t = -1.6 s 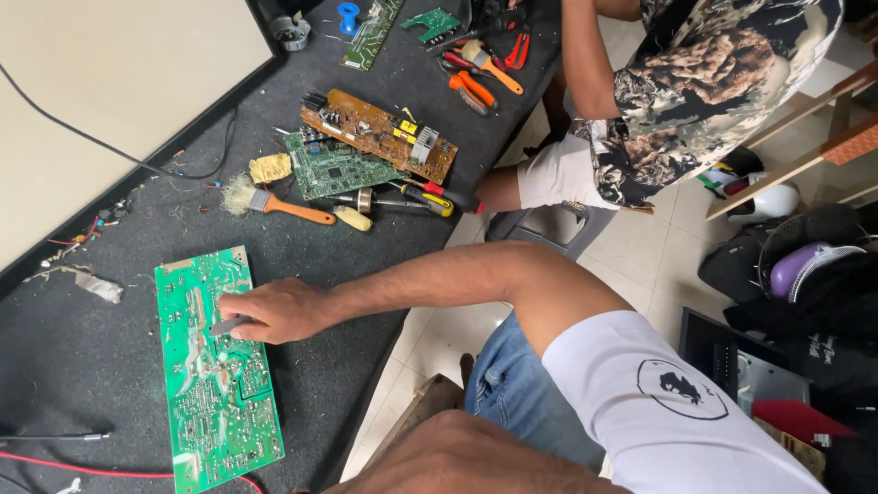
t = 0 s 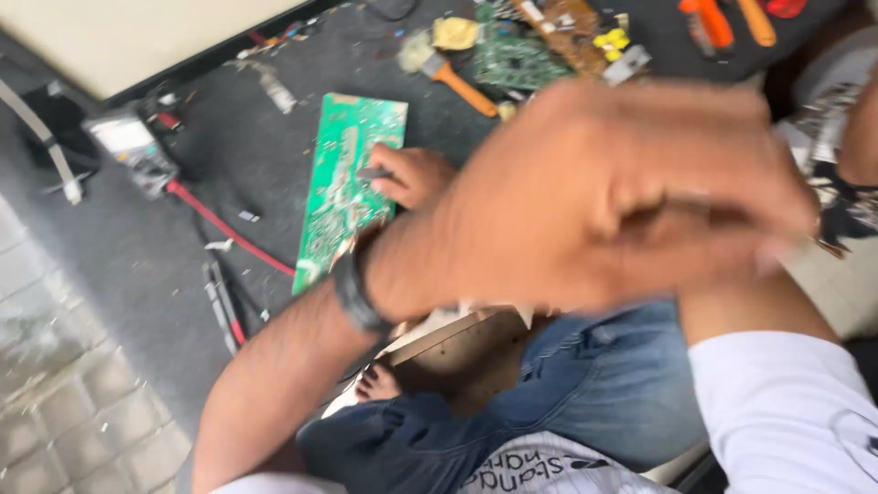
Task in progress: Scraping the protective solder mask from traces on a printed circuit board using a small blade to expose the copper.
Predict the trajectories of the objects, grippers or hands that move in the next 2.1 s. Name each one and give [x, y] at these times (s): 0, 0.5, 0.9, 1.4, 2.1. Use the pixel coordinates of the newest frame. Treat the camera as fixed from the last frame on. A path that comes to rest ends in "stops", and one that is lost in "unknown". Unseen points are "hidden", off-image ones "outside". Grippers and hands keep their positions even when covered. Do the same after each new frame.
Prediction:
small metal blade: [373, 173] [364, 175] [355, 192] [362, 174] [380, 174]

